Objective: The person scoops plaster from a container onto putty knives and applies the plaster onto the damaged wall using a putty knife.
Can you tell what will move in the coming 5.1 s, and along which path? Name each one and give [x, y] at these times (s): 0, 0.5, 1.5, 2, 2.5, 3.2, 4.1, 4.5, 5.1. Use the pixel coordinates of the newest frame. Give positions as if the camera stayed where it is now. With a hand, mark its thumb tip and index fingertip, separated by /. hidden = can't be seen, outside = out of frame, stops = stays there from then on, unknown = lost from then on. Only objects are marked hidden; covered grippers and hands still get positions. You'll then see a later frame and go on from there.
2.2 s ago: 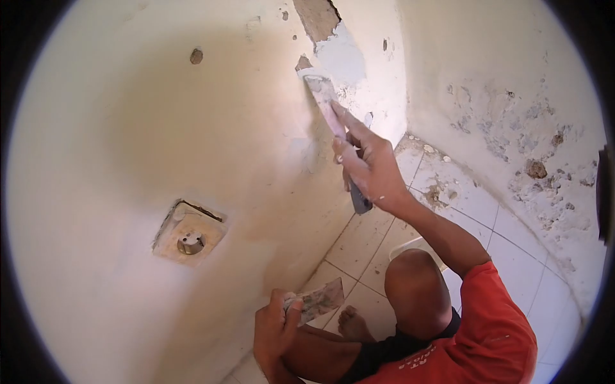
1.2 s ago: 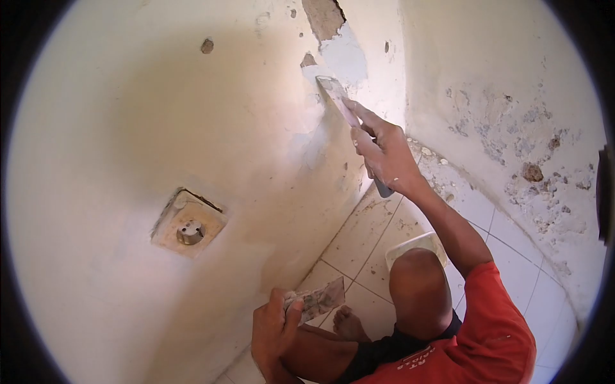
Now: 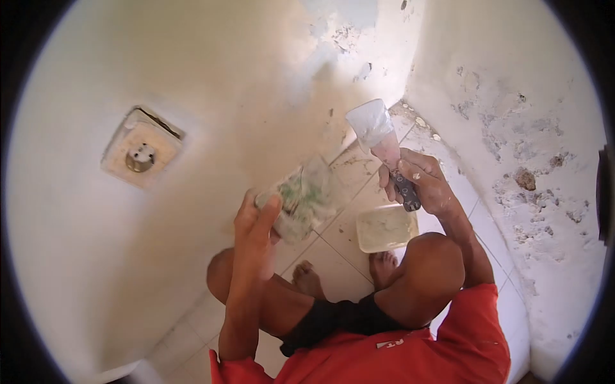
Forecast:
putty knife with dark handle: [388, 156] [427, 183] [432, 196] [428, 188] [427, 193] [407, 85] [344, 16] [310, 10] [336, 33]
wide green-stained scraper blade: [299, 199] [385, 190] [363, 191] [369, 180] [369, 176] [259, 200] [249, 217] [250, 216] [256, 215]
left hand: [274, 197]/[279, 191] [365, 178]/[365, 167] [349, 190]/[342, 177] [364, 192]/[352, 185] [354, 190]/[356, 180] [249, 214]/[240, 209] [237, 230]/[226, 221] [239, 230]/[226, 222] [243, 228]/[233, 218]
right hand: [403, 163]/[377, 158] [430, 195]/[420, 170] [439, 196]/[430, 202] [436, 190]/[434, 206] [435, 193]/[434, 208] [421, 82]/[393, 81] [343, 7]/outside [296, 7]/outside [327, 34]/[345, 8]

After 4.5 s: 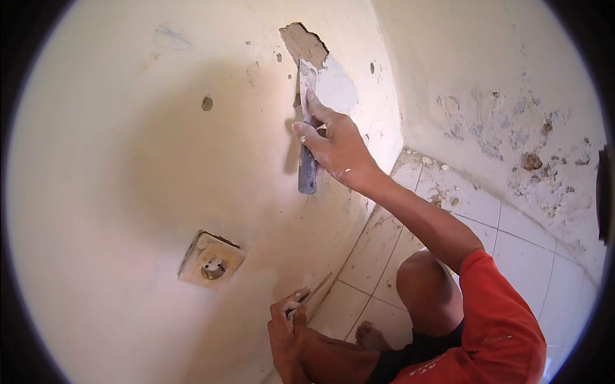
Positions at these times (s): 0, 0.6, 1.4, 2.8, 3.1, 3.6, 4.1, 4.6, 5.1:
putty knife with dark handle: [307, 123] [334, 139] [327, 152] [433, 191] [422, 187] [344, 137] [326, 146] [325, 180] [326, 185]
wide green-stained scraper blade: [309, 295] [314, 292] [315, 296] [342, 234] [332, 239] [288, 267] [290, 282] [290, 286] [294, 287]
left hand: [303, 307]/[291, 303] [306, 305]/[296, 299] [308, 306]/[298, 299] [325, 231]/[317, 220] [318, 244]/[305, 233] [273, 280]/[256, 276] [273, 297]/[253, 296] [274, 303]/[252, 300] [278, 305]/[257, 300]
right hand: [298, 127]/[313, 99] [328, 145]/[332, 112] [327, 152]/[327, 130] [453, 196]/[429, 183] [440, 190]/[406, 184] [352, 149]/[343, 123] [325, 162]/[323, 131] [322, 191]/[318, 158] [323, 196]/[318, 164]

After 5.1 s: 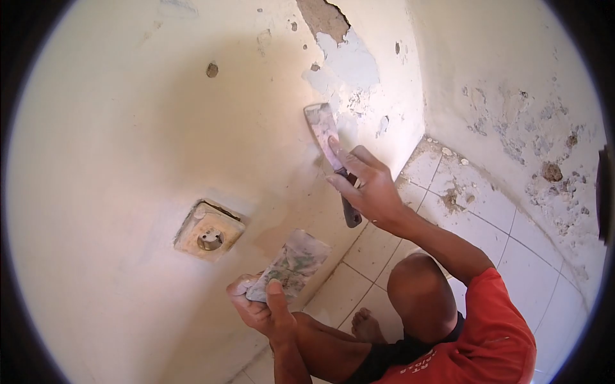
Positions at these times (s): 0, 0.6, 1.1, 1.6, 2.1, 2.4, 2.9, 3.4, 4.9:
putty knife with dark handle: [336, 163] [410, 210] [428, 243] [365, 191] [332, 238] [347, 208] [339, 218] [353, 179] [352, 196]
wide green-stained scraper blade: [289, 267] [299, 260] [348, 270] [311, 298] [307, 297] [300, 299] [303, 298] [297, 303] [292, 301]
left hand: [271, 284]/[250, 276] [282, 272]/[266, 264] [338, 276]/[328, 266] [300, 307]/[284, 301] [291, 309]/[278, 304] [285, 310]/[273, 303] [289, 308]/[277, 302] [284, 313]/[271, 306] [276, 311]/[263, 303]
right hand: [332, 174]/[330, 140] [414, 220]/[409, 210] [431, 241]/[424, 232] [356, 199]/[357, 177] [330, 247]/[330, 222] [344, 217]/[345, 193] [334, 228]/[334, 201] [347, 186]/[351, 161] [344, 209]/[345, 183]

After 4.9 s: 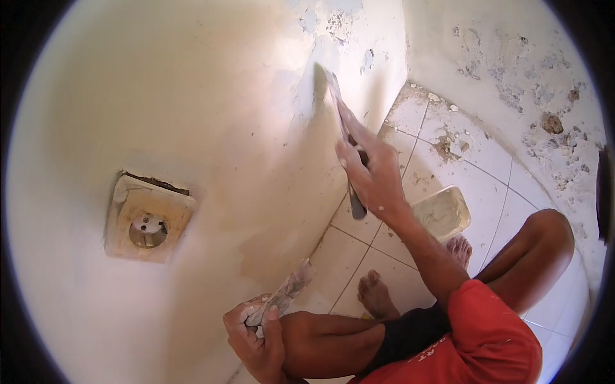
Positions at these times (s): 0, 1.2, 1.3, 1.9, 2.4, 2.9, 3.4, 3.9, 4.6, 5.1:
putty knife with dark handle: [346, 139] [377, 232] [426, 194] [459, 203] [454, 211] [432, 217] [435, 216] [458, 205] [456, 169] [451, 171]
wide green-stained scraper blade: [283, 294] [282, 278] [303, 255] [406, 197] [407, 197] [405, 199] [405, 201] [395, 200] [411, 184] [413, 188]
left hand: [265, 311]/[247, 303] [263, 290]/[247, 282] [281, 263]/[270, 254] [392, 197]/[397, 195] [391, 196]/[397, 193] [390, 198]/[397, 196] [390, 199]/[399, 197] [382, 199]/[386, 198] [392, 175]/[389, 171] [395, 176]/[393, 172]
right hand: [337, 158]/[334, 123] [379, 241]/[371, 217] [428, 214]/[420, 195] [463, 200]/[467, 199] [461, 210]/[461, 206] [435, 217]/[438, 213] [432, 216]/[435, 212] [462, 202]/[461, 201] [462, 176]/[461, 165] [454, 179]/[453, 167]

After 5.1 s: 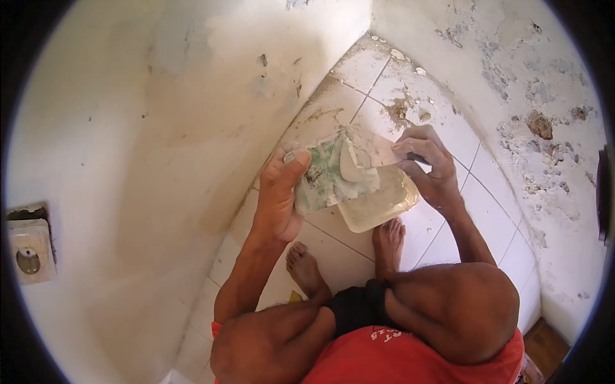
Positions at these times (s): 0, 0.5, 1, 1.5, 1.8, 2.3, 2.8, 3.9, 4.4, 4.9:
putty knife with dark handle: [396, 153] [391, 173] [425, 134] [414, 153] [432, 166] [440, 150] hidden hidden hidden hidden
wide green-stained scraper blade: [332, 171] [324, 178] [306, 174] [308, 173] [271, 177] [229, 219] [222, 286] [299, 211] [290, 229] [297, 228]
left hand: [305, 152]/[307, 145] [301, 160]/[298, 149] [284, 158]/[282, 151] [284, 159]/[280, 149] [232, 177]/[229, 164] [184, 202]/[189, 184] [152, 284]/[176, 241] [251, 194]/[257, 179] [240, 208]/[249, 192] [246, 205]/[253, 189]
right hand: [400, 163]/[400, 148] [406, 164]/[396, 167] [441, 144]/[428, 128] [433, 176]/[411, 141] [455, 168]/[438, 158] [462, 163]/[427, 138] unknown

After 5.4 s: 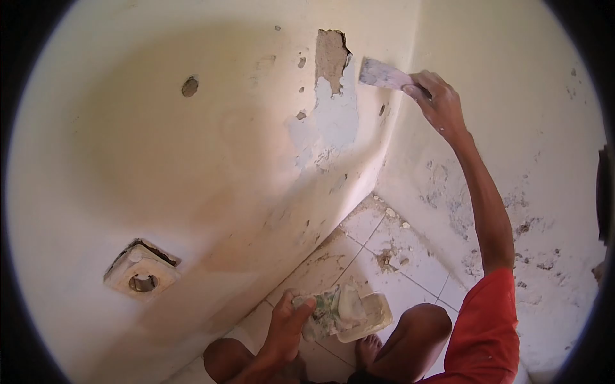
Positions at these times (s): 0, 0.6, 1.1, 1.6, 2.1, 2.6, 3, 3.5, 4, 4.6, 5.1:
putty knife with dark handle: [406, 82] [388, 147] [396, 110] [392, 81] [382, 110] [368, 121] [383, 143] [386, 165] [389, 288] [380, 284] [417, 207]
wide green-stained scraper blade: [330, 312] [326, 311] [315, 314] [318, 314] [320, 314] [319, 310] [319, 310] [321, 300] [306, 266] [314, 276] [307, 269]
left hand: [311, 300]/[308, 293] [307, 300]/[307, 294] [294, 304]/[294, 299] [296, 304]/[297, 301] [298, 303]/[297, 299] [299, 301]/[297, 297] [298, 299]/[297, 295] [296, 293]/[295, 284] [295, 280]/[285, 269] [309, 291]/[298, 288] [299, 283]/[291, 273]
right hand: [407, 86]/[411, 80] [388, 138]/[386, 129] [397, 115]/[400, 95] [396, 86]/[399, 83] [381, 105]/[378, 106] [368, 115]/[367, 117] [381, 136]/[380, 139] [383, 166]/[383, 161] [387, 288]/[382, 289] [382, 283]/[375, 293] [412, 221]/[396, 203]

